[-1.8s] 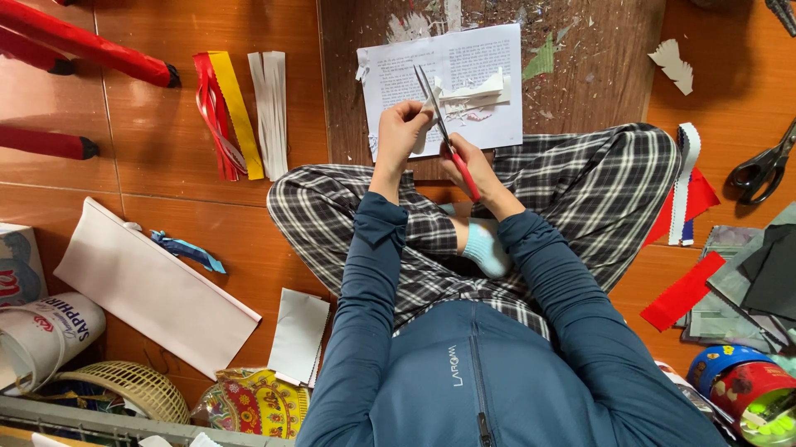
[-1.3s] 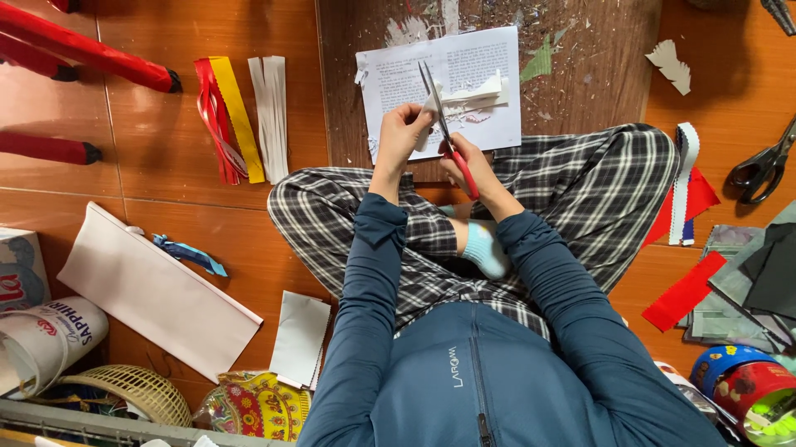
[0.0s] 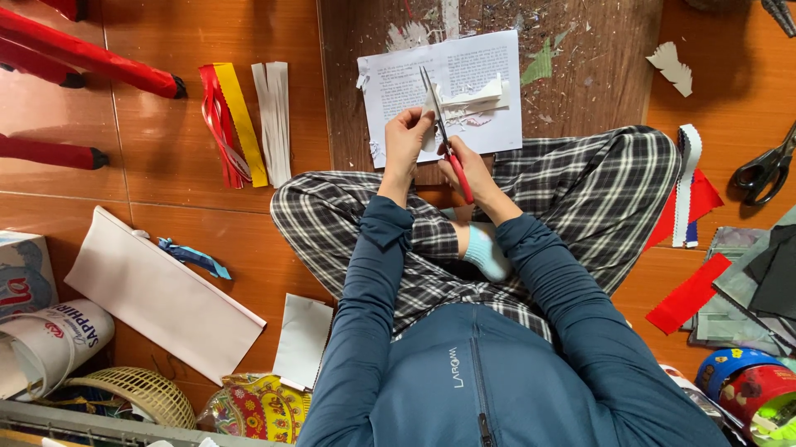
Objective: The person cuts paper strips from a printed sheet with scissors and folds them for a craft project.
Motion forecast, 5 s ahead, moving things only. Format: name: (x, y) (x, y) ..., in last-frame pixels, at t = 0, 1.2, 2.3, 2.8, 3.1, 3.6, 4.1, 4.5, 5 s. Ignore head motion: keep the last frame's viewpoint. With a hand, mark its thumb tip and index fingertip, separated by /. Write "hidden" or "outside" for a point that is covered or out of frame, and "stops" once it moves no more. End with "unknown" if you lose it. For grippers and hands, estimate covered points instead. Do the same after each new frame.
red-handled scissors: (444, 137) (446, 135) (443, 135) (446, 133) (446, 133) (445, 133) (445, 134) (471, 94) (487, 93)
fringed white paper strip: (430, 115) (431, 115) (431, 112) (435, 112) (433, 111) (434, 112) (430, 112) (441, 84) (460, 128)
left hand: (431, 112)/(430, 113) (433, 114)/(433, 114) (430, 110)/(428, 113) (436, 113)/(433, 115) (433, 111)/(431, 111) (432, 112)/(429, 113) (427, 98)/(424, 94) (436, 91)/(434, 92) (482, 108)/(474, 110)
right hand: (438, 164)/(437, 153) (441, 165)/(439, 155) (438, 165)/(436, 154) (446, 164)/(441, 154) (441, 167)/(439, 157) (441, 164)/(439, 156) (435, 157)/(440, 133) (447, 118)/(454, 99) (464, 115)/(475, 90)

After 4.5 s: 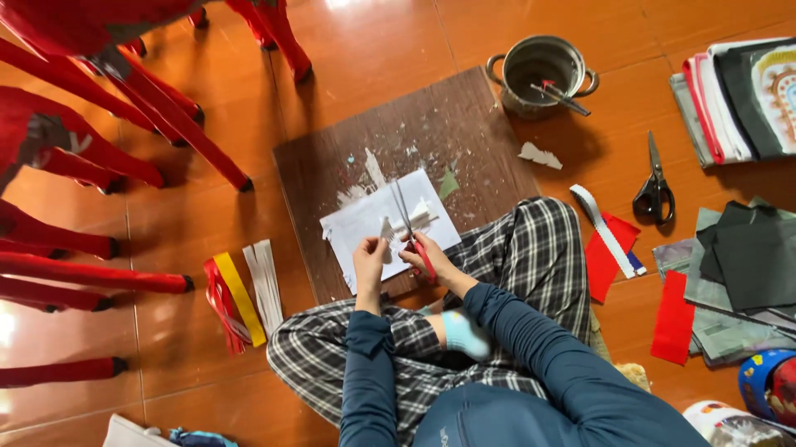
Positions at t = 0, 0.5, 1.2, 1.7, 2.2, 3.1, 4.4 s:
red-handled scissors: (410, 232) (422, 228) (442, 221) (443, 223) (442, 222) (439, 231) (419, 270)
fringed white paper strip: (388, 232) (408, 255) (424, 247) (426, 247) (426, 248) (423, 253) (397, 242)
left hand: (386, 238)/(385, 239) (412, 235)/(408, 238) outside outside outside (429, 266)/(416, 256) (402, 257)/(397, 254)
right hand: (398, 253)/(400, 239) (411, 247)/(413, 229) (430, 243)/(433, 225) (432, 244)/(434, 224) (432, 245)/(433, 226) (432, 251)/(431, 234) (421, 288)/(413, 276)

